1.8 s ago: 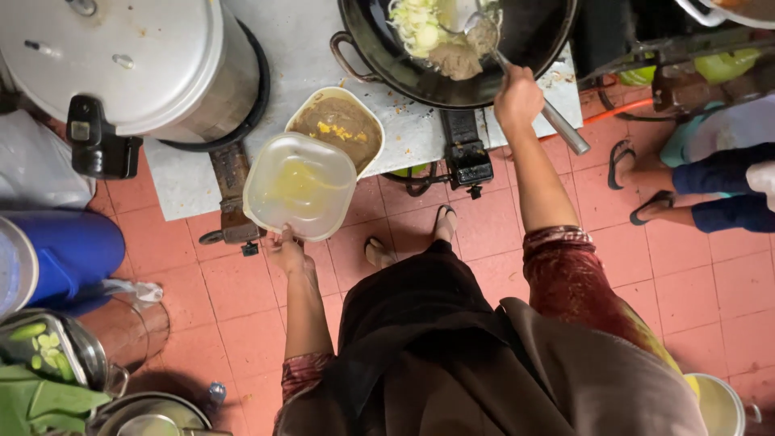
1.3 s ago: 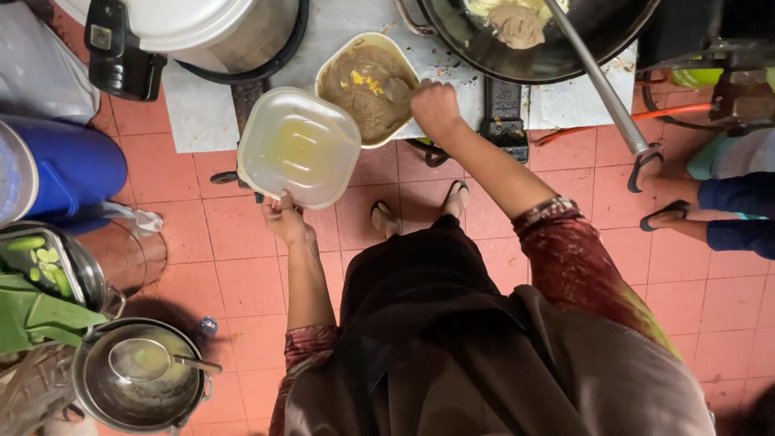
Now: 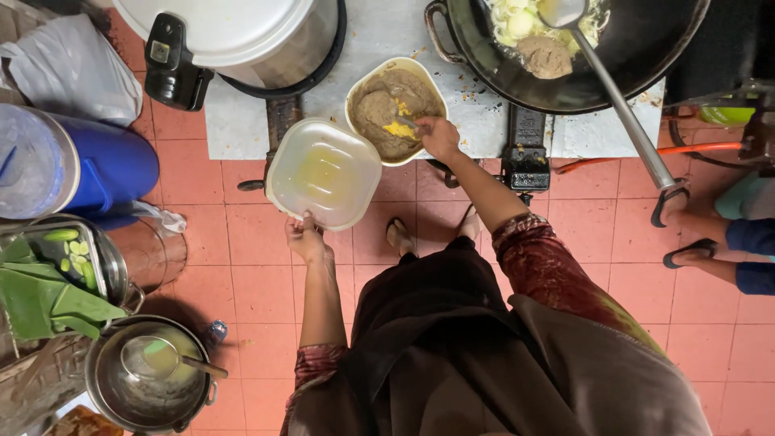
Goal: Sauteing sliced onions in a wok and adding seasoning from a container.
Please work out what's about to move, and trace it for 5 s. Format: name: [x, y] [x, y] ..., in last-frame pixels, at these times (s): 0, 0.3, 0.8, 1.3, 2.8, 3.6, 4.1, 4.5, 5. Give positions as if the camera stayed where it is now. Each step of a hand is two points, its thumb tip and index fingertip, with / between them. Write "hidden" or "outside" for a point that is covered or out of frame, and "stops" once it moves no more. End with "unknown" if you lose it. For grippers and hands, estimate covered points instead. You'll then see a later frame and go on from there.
translucent square plastic lid: [323, 173] [332, 167] [344, 161] [357, 153] [325, 170] [338, 152] [359, 152] [346, 158] [377, 128]
small metal spoon: [407, 121] [414, 121] [424, 117] [564, 61] [417, 102] [453, 125] [567, 73] [467, 107] hidden
left hand: [306, 212]/[299, 210] [314, 205]/[305, 200] [325, 196]/[315, 192] [334, 187]/[321, 177] [307, 210]/[297, 205] [318, 190]/[309, 186] [335, 187]/[324, 180] [325, 197]/[316, 194] [351, 162]/[343, 157]
right hand: [418, 130]/[417, 124] [429, 132]/[429, 126] [444, 134]/[441, 126] [573, 94]/[575, 90] [428, 110]/[429, 97] [480, 150]/[473, 143] [579, 110]/[579, 91] [495, 138]/[494, 131] [429, 118]/[431, 109]

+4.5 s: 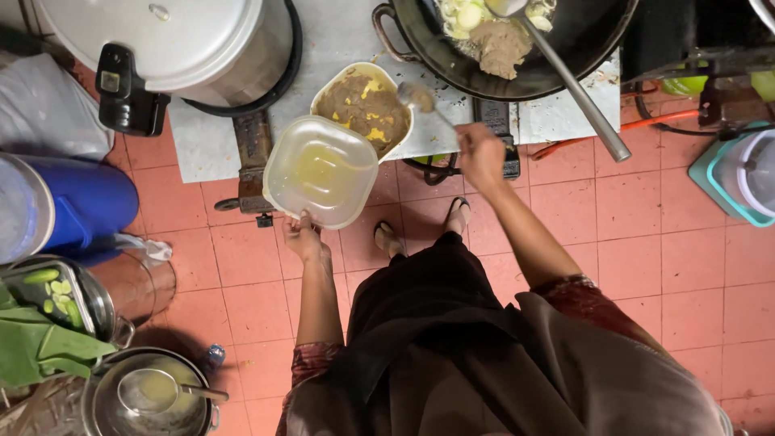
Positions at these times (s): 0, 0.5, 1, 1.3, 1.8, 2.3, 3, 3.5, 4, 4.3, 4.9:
translucent square plastic lid: [321, 171] [348, 138] [356, 118] [358, 116] [362, 120] [398, 173] [428, 153] [422, 158] [419, 153] [412, 154] [409, 154]
cream square tub of seasoning paste: [362, 110] [362, 110] [362, 110] [357, 116] [361, 121] [397, 175] [429, 158] hidden hidden hidden hidden
long metal spatula: [563, 73] [563, 73] [563, 73] [563, 73] [563, 73] [543, 74] [619, 58] [578, 14] [563, 50] [539, 72] [565, 73]
left hand: [304, 211]/[296, 209] [327, 174]/[318, 170] [338, 153]/[314, 143] [335, 150]/[314, 140] [343, 154]/[341, 156] [368, 209]/[366, 202] [396, 203]/[391, 198] [396, 208]/[391, 209] [396, 205]/[390, 208] [389, 206]/[383, 210] [385, 207]/[378, 209]
right hand: [461, 135]/[459, 129] [397, 122]/[398, 114] [409, 111]/[403, 95] [409, 113]/[406, 100] [410, 114]/[411, 100] [539, 134]/[569, 95] [679, 65]/[679, 64] [635, 35]/[636, 14] [623, 78]/[614, 69] [607, 94]/[603, 90] [624, 87]/[619, 81]

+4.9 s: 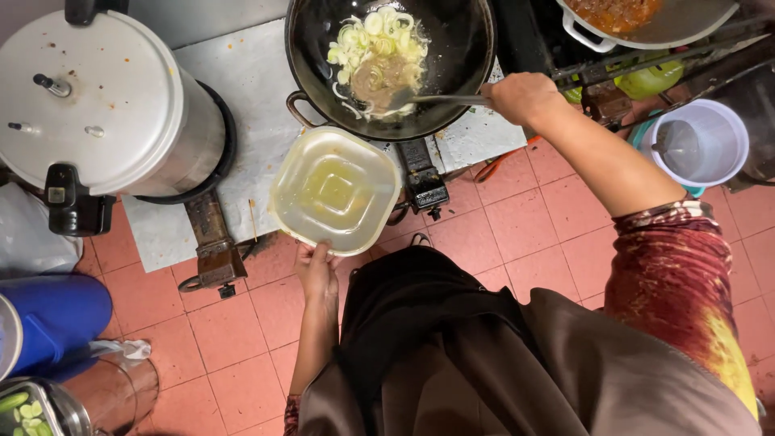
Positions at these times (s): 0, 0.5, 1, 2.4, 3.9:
translucent square plastic lid: [335, 190] [335, 194] [335, 193] [339, 188] [312, 176]
long metal spatula: [451, 99] [444, 98] [445, 97] [462, 23] [484, 45]
left hand: [325, 240]/[319, 244] [326, 243]/[321, 244] [326, 244]/[321, 248] [336, 238]/[330, 242] [307, 229]/[303, 230]
right hand: [486, 99]/[483, 96] [481, 97]/[481, 93] [483, 93]/[479, 90] [508, 28]/[511, 29] [538, 35]/[542, 40]

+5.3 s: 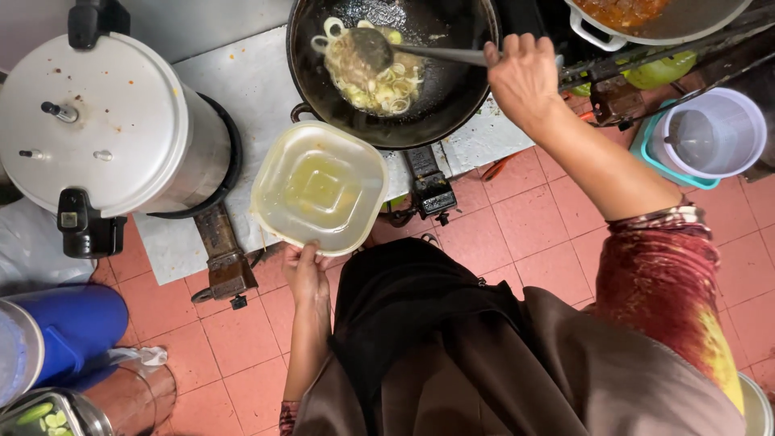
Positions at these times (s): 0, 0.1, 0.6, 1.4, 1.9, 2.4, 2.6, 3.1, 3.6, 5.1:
translucent square plastic lid: [320, 188] [319, 187] [318, 192] [325, 193] [319, 196] [315, 197] [316, 195] [318, 194] [313, 199] [363, 227]
long metal spatula: [444, 53] [471, 46] [446, 68] [440, 78] [432, 72] [444, 72] [412, 95] [416, 89] [416, 83] [518, 39]
left hand: [314, 240]/[307, 244] [315, 241]/[308, 245] [313, 248]/[306, 253] [317, 247]/[313, 249] [313, 250]/[310, 251] [309, 252]/[304, 253] [308, 249]/[304, 247] [303, 247]/[301, 245] [298, 249]/[296, 245] [375, 277]/[372, 280]
right hand: [503, 63]/[495, 41] [527, 55]/[528, 39] [480, 83]/[493, 77] [477, 101]/[484, 101] [463, 97]/[475, 94] [481, 92]/[490, 89] [458, 105]/[471, 102] [453, 102]/[467, 101] [454, 102]/[466, 101] outside

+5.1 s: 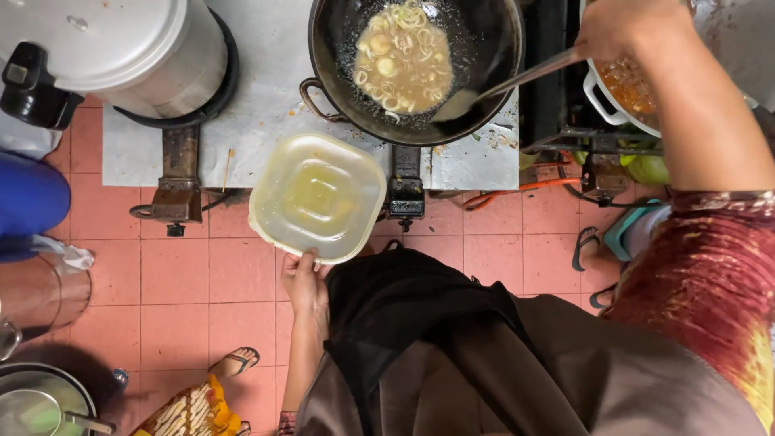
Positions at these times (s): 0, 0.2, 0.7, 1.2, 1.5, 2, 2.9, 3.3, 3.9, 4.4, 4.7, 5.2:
translucent square plastic lid: [318, 197] [318, 201] [313, 198] [317, 199] [319, 192] [321, 193] [308, 196] [319, 197] [317, 205] [316, 220] [316, 225] [324, 216]
long metal spatula: [527, 76] [431, 92] [425, 61] [517, 28] [490, 22] [475, 43] [468, 77] [498, 111] [487, 119] stops
left hand: [312, 250]/[307, 252] [311, 253]/[307, 250] [306, 250]/[302, 249] [312, 250]/[308, 250] [312, 245]/[308, 246] [314, 246]/[312, 247] [302, 249]/[297, 250] [310, 248]/[306, 249] [310, 259]/[306, 259] [308, 274]/[304, 276] [309, 278]/[304, 279] [302, 267]/[296, 268]
right hand: [561, 46]/[565, 43] [489, 98]/[498, 95] [463, 89]/[477, 91] [567, 27]/[572, 27] [539, 13]/[541, 15] [513, 51]/[516, 52] [506, 105]/[508, 102] [534, 145]/[554, 154] [482, 154]/[485, 155] [401, 236]/[407, 243] [403, 232]/[410, 238] [406, 234]/[410, 235]

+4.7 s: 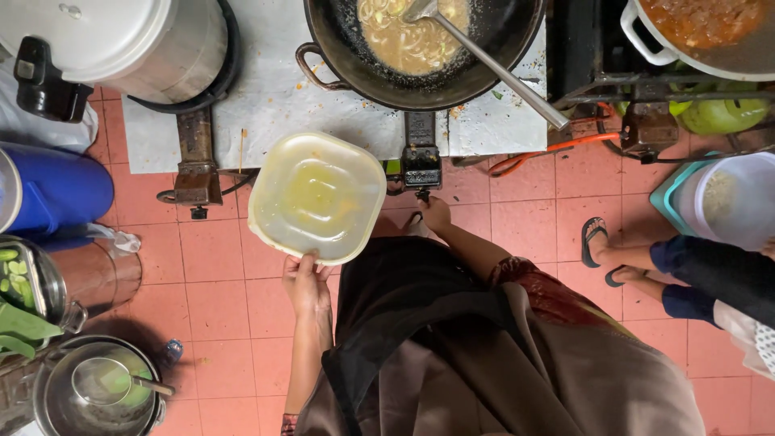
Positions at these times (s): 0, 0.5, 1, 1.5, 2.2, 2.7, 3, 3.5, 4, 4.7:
translucent square plastic lid: [317, 197] [325, 187] [302, 203] [296, 207] [304, 216] [316, 231] [337, 244] [347, 268] [347, 263] [416, 262]
left hand: [313, 251]/[309, 252] [307, 241]/[301, 242] [273, 245]/[268, 245] [265, 247]/[261, 247] [270, 254]/[267, 253] [287, 269]/[283, 268] [316, 286]/[310, 288] [333, 305]/[327, 310] [334, 300]/[328, 304] [363, 271]/[361, 268]
right hand: [418, 200]/[425, 205] [420, 202]/[425, 203] [418, 201]/[419, 205] [423, 196]/[422, 199] [425, 196]/[421, 201] [433, 194]/[427, 197] [433, 187]/[428, 192] [438, 181]/[432, 185] [445, 186]/[440, 189] [478, 270]/[471, 265]

